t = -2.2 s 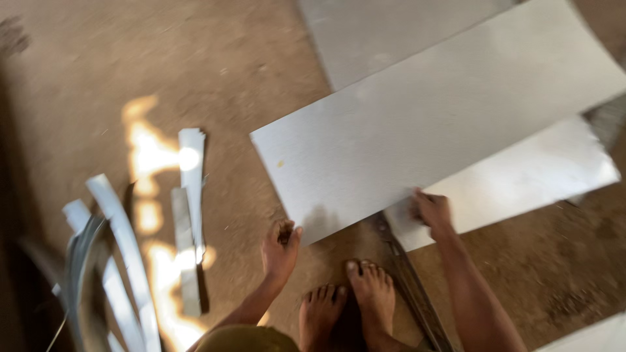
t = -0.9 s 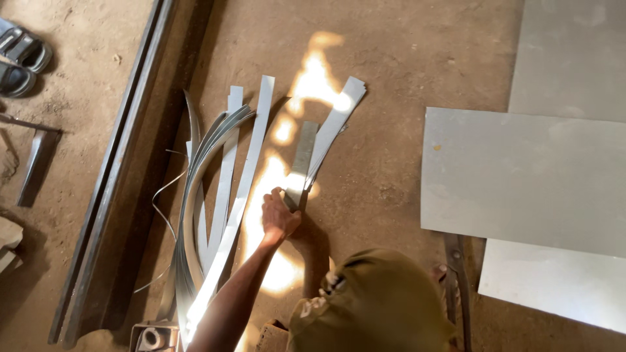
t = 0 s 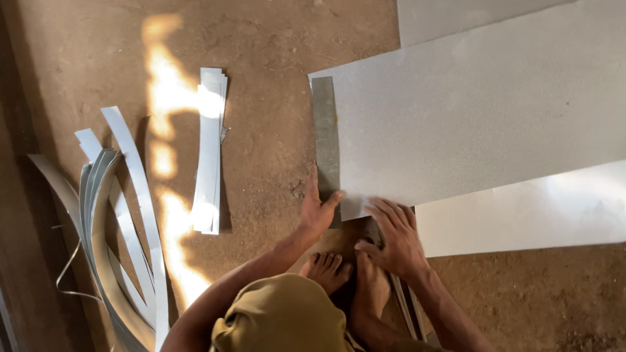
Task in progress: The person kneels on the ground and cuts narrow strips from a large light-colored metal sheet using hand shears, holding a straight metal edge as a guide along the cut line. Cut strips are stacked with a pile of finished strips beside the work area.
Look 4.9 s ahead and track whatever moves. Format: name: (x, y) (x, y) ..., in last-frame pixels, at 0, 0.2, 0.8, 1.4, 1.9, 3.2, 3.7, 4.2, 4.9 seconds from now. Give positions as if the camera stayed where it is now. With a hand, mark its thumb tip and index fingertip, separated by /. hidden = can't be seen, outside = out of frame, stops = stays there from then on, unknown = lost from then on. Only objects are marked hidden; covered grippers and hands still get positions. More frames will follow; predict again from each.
large light metal sheet: (474, 112) (470, 122) (477, 122) (462, 122) (456, 128) (448, 138) stops
dark gray metal guide strip: (327, 150) (330, 147) (339, 165) (340, 163) (334, 146) stops
left hand: (341, 193)/(312, 169) (331, 189)/(318, 162) (330, 139)/(337, 142) (337, 185)/(316, 148) (339, 190)/(320, 153) stops
right hand: (356, 248)/(370, 207) (344, 241)/(358, 196) (351, 235)/(366, 184) (359, 248)/(350, 203) (353, 234)/(350, 208) (353, 240)/(349, 216) (351, 240)/(349, 215) (349, 244)/(349, 213) (349, 240)/(350, 207)

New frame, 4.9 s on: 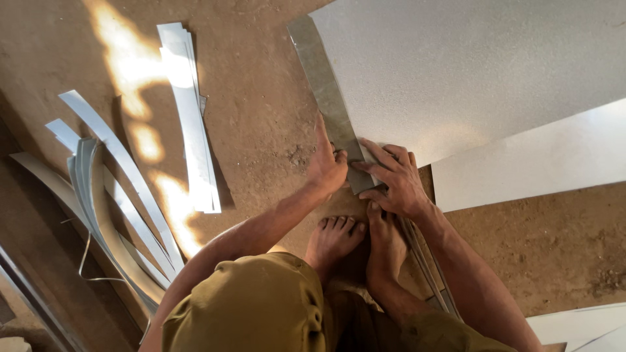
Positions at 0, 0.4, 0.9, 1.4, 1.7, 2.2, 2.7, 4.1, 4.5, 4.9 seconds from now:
large light metal sheet: (469, 68) (465, 69) (472, 75) (470, 80) (469, 74) (472, 77) (469, 89) (455, 91) stops
dark gray metal guide strip: (332, 103) (331, 104) (332, 102) (337, 89) (346, 82) (356, 83) (354, 90) (336, 85) (346, 102) (340, 96)
long iron hand shears: (418, 244) (418, 244) (418, 244) (410, 207) (409, 207) (406, 211) (404, 204) (390, 195) (393, 195) (390, 185)
left hand: (342, 152)/(315, 113) (343, 152)/(319, 120) (343, 153)/(315, 116) (342, 129)/(315, 88) (345, 115)/(319, 62) (354, 110)/(325, 60) (351, 118)/(327, 66) (350, 141)/(324, 100) (351, 142)/(331, 90) (333, 115)/(312, 81)
right hand: (359, 200)/(357, 165) (362, 200)/(357, 166) (374, 202)/(378, 173) (372, 213)/(381, 216) (373, 208)/(386, 207) (373, 211)/(379, 206) (374, 230)/(373, 211) (372, 230)/(372, 213) (370, 214)/(372, 215) (376, 216)/(380, 215)

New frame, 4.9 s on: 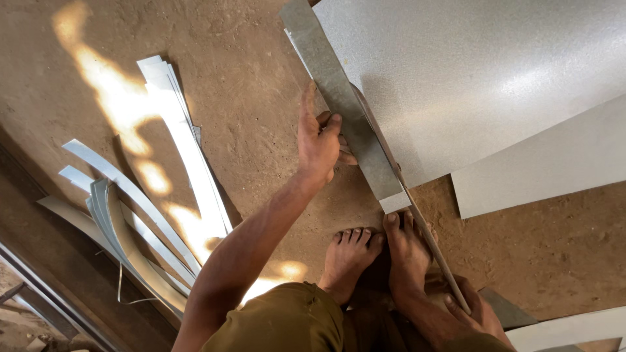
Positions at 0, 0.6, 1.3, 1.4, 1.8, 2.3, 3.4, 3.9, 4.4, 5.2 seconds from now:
large light metal sheet: (469, 73) (476, 73) (494, 65) (491, 65) (488, 77) (488, 78) (525, 56) (517, 51) (461, 78) (465, 74)
dark gray metal guide strip: (341, 100) (334, 85) (326, 76) (326, 75) (332, 96) (338, 100) (242, 86) (240, 101) (301, 141) (315, 129)
long iron hand shears: (406, 191) (408, 190) (405, 193) (402, 189) (397, 180) (395, 171) (378, 172) (451, 228) stops
narrow silver strip with yellow spot: hidden hidden hidden hidden hidden hidden (265, 200) (249, 200) (235, 137) (235, 137)
left hand: (336, 122)/(309, 86) (332, 103)/(306, 76) (339, 114)/(298, 69) (340, 115)/(298, 68) (345, 128)/(302, 87) (347, 133)/(306, 94) (252, 126)/(224, 77) (254, 134)/(223, 106) (316, 168)/(286, 145) (338, 176)/(300, 138)
right hand: (394, 224)/(400, 217) (390, 238)/(401, 224) (445, 292)/(450, 285) (443, 290)/(453, 293) (449, 289)/(451, 276) (440, 271)/(442, 262) (427, 264)/(440, 262) (437, 175)/(433, 186) (368, 235)/(374, 200) (371, 219)/(358, 192)

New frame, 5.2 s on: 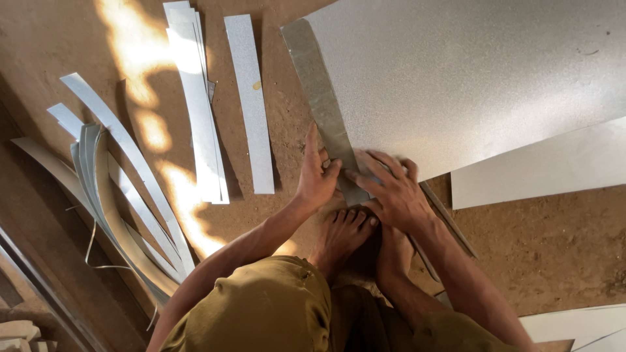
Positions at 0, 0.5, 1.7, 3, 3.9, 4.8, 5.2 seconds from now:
large light metal sheet: (469, 78) (498, 69) (491, 75) (470, 82) (463, 89) (487, 82) (505, 82)
dark gray metal guide strip: (325, 110) (368, 66) (367, 75) (354, 90) (344, 74) (349, 88) (297, 55)
long iron hand shears: (437, 215) (378, 173) (409, 200) (402, 187) (390, 172) (388, 156) (384, 162)
left hand: (340, 158)/(310, 114) (362, 98)/(338, 38) (361, 108)/(339, 46) (362, 142)/(334, 94) (352, 112)/(317, 70) (357, 116)/(321, 77) (305, 104)/(270, 53)
right hand: (364, 207)/(356, 177) (416, 263)/(430, 259) (386, 217)/(386, 201) (382, 219)/(385, 208) (401, 257)/(409, 243) (418, 253)/(418, 251) (413, 265)/(426, 268)

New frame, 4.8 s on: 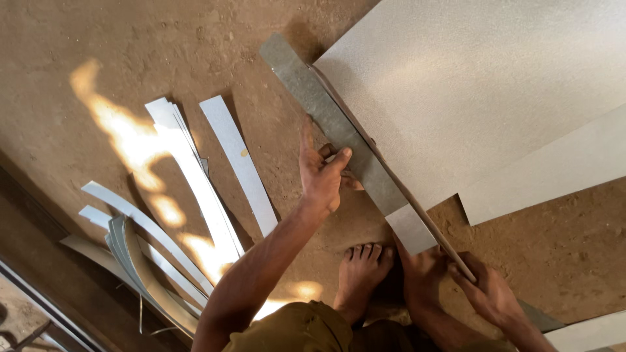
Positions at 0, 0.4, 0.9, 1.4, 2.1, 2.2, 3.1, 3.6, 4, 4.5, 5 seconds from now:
large light metal sheet: (474, 88) (494, 84) (485, 76) (443, 113) (435, 107) (436, 114) (450, 110) (448, 103) (471, 100) (471, 85) (475, 82)
dark gray metal guide strip: (335, 124) (276, 109) (244, 137) (243, 136) (244, 135) (262, 147) (314, 155) (317, 152) (335, 131) (348, 100) (350, 105)
long iron hand shears: (393, 176) (391, 182) (442, 276) (442, 276) (442, 276) (442, 276) hidden hidden (415, 224) (423, 220) (424, 223)
narrow silver metal strip: hidden (339, 220) (262, 234) (264, 239) (259, 236) (243, 176) stops
left hand: (348, 150)/(305, 119) (295, 151)/(251, 114) (258, 165)/(225, 145) (255, 169)/(229, 153) (250, 173)/(236, 166) (272, 182)/(273, 184) (337, 189)/(297, 162) (339, 188)/(299, 154) (346, 162)/(300, 117) (348, 110)/(307, 60) (349, 123)/(309, 71)
right hand: (449, 266)/(451, 262) (449, 278)/(464, 278) (444, 176)/(443, 191) (395, 231)/(398, 226) (390, 225)/(396, 205) (386, 231)/(391, 204) (365, 240)/(349, 215) (371, 235)/(356, 210) (445, 279)/(460, 266) (402, 231)/(402, 232) (400, 230)/(408, 223)

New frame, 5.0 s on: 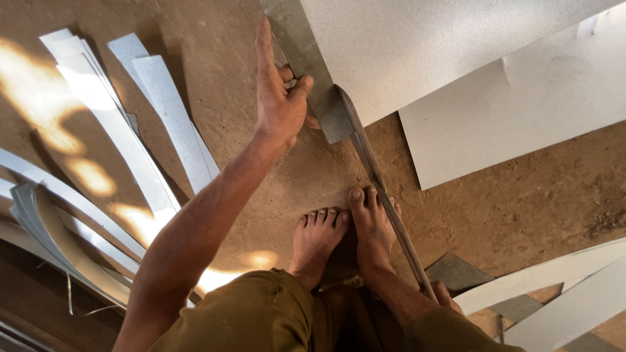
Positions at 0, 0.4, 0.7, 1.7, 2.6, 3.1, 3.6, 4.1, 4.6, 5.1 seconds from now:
large light metal sheet: (435, 39) (428, 37) (425, 39) (419, 46) (410, 62) (417, 64) (421, 65) (440, 50) (424, 51) (404, 62)
dark gray metal guide strip: (306, 59) (298, 53) (293, 60) (295, 81) (295, 89) (297, 88) (301, 102) (185, 111) (188, 112) (266, 116)
long iron hand shears: (379, 188) (377, 188) (373, 177) (362, 173) (353, 155) (352, 150) (342, 136) (340, 146) stops
narrow silver metal strip: hidden hidden hidden hidden hidden hidden (361, 195) (207, 211) (213, 195) (213, 195)
left hand: (305, 81)/(258, 12) (306, 85)/(259, 27) (306, 94)/(257, 40) (314, 132)/(272, 79) (297, 104)/(246, 53) (298, 101)/(247, 55) (298, 116)/(248, 73) (207, 142)/(161, 112) (200, 135)/(195, 123) (277, 143)/(233, 107)
right hand: (356, 196)/(364, 190) (360, 208)/(357, 192) (362, 213)/(356, 195) (357, 209)/(357, 197) (394, 252)/(401, 238) (398, 240)/(400, 246) (388, 226)/(403, 232) (408, 162)/(403, 166) (389, 155)/(385, 170) (327, 214)/(311, 177)

